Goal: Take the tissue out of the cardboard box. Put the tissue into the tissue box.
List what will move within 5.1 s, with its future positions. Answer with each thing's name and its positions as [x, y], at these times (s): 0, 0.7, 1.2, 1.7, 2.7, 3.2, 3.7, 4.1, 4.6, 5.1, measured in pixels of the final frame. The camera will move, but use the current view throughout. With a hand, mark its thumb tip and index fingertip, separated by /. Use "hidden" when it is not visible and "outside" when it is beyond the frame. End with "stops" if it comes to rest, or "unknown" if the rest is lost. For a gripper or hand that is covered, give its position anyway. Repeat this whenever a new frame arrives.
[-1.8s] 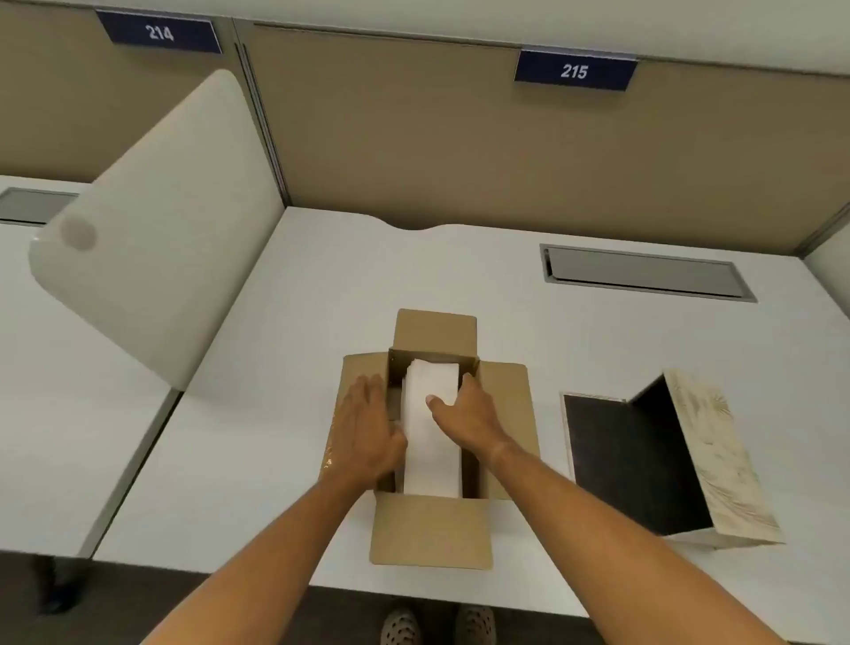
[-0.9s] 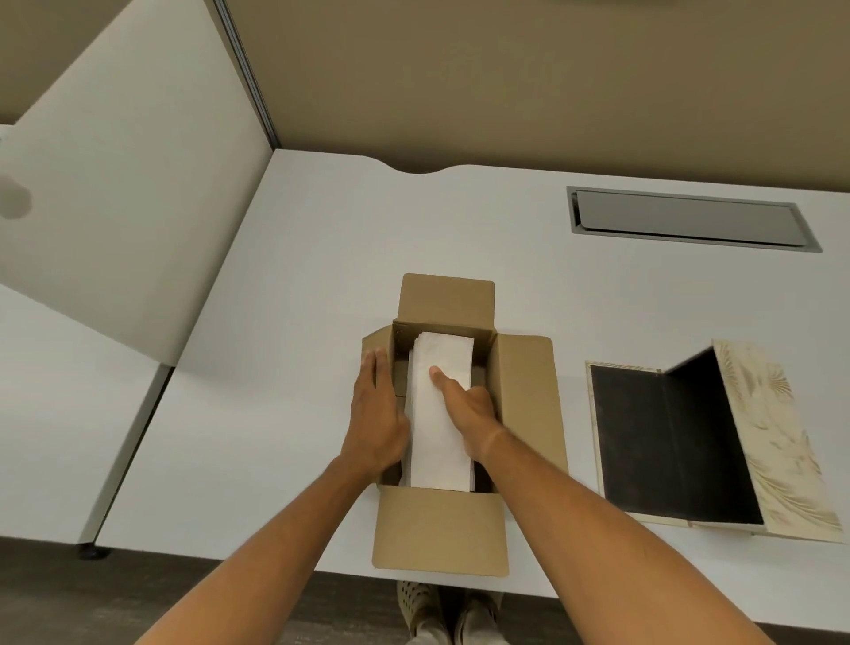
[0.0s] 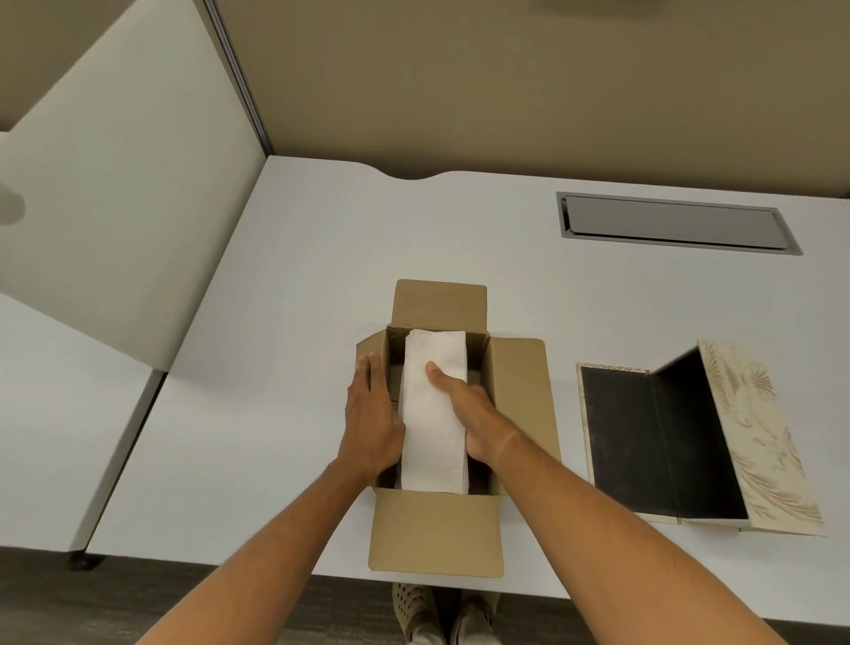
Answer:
stack of white tissues: [434, 411] [459, 387] [505, 387] [616, 417] [670, 449] [650, 433] stops
left hand: [399, 396]/[374, 351] [398, 396]/[379, 354] [452, 344]/[429, 316] [586, 362]/[580, 361] [638, 389]/[638, 406] [621, 378]/[600, 384] [614, 383]/[595, 389] [624, 378]/[594, 385] [629, 415]/[616, 402] [629, 413]/[604, 403]
right hand: [424, 366]/[427, 384] [462, 339]/[452, 337] [515, 323]/[499, 325] [620, 342]/[589, 338] [653, 394]/[631, 399] [642, 391]/[630, 394] [643, 391]/[635, 392] [650, 390]/[682, 382] [654, 422]/[662, 417] [653, 430]/[657, 425]

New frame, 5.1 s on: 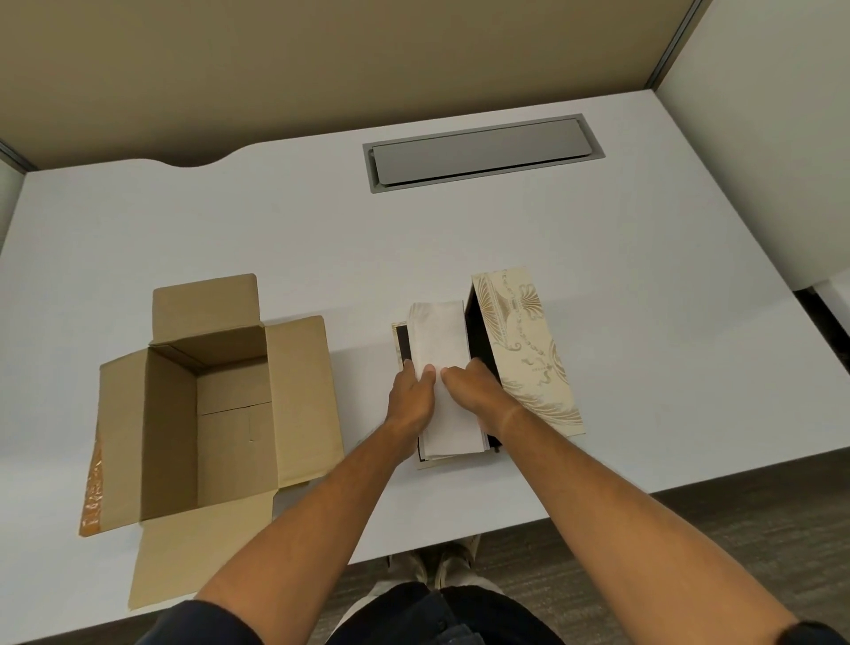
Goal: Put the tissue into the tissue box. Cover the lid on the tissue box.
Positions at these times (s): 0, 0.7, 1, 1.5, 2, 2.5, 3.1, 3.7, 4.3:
stack of white tissues: [445, 380] [446, 380] [448, 381] [444, 380] [448, 380] [447, 382] [442, 384] [429, 385] [424, 389]
cream floral tissue box with hinged lid: [509, 363] [509, 363] [509, 363] [509, 363] [514, 362] [503, 365] [484, 367] [471, 369] [467, 371]
left hand: [424, 364]/[414, 357] [426, 366]/[418, 361] [428, 368]/[424, 363] [426, 362]/[408, 352] [454, 401]/[437, 328] [458, 411]/[442, 337] [461, 410]/[445, 335] [459, 401]/[448, 353] [435, 370]/[430, 346]
right hand: [446, 374]/[465, 364] [449, 375]/[471, 359] [451, 373]/[475, 355] [437, 372]/[476, 329] [529, 344]/[573, 323] [516, 350]/[525, 343] [485, 357]/[507, 338] [469, 362]/[492, 339] [462, 364]/[483, 337]

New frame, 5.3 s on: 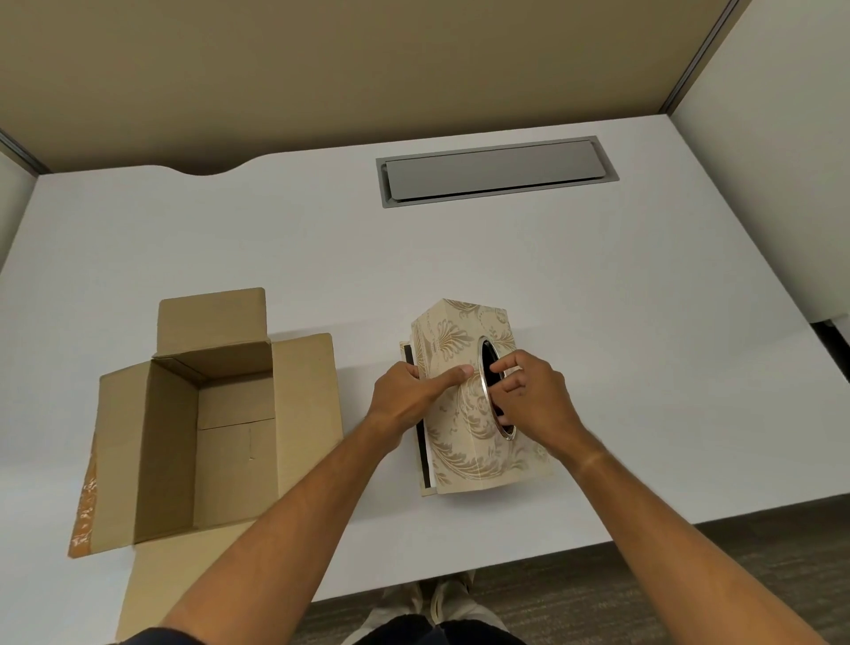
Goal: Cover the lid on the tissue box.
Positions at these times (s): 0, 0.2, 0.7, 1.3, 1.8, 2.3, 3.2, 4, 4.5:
cream floral tissue box with hinged lid: [478, 398] [476, 399] [474, 400] [473, 400] [471, 399] [470, 399] [464, 400] [456, 402] [456, 402]
left hand: [469, 367]/[441, 380] [467, 369]/[431, 392] [465, 371]/[432, 392] [464, 374]/[435, 385] [457, 372]/[425, 384] [455, 378]/[433, 381] [428, 375]/[367, 347] [417, 379]/[358, 336] [416, 379]/[363, 333]
right hand: [497, 389]/[493, 370] [482, 383]/[487, 373] [482, 383]/[480, 377] [478, 380]/[492, 367] [472, 389]/[494, 358] [461, 388]/[488, 354] [449, 389]/[488, 320] [440, 388]/[484, 313] [442, 387]/[484, 314]

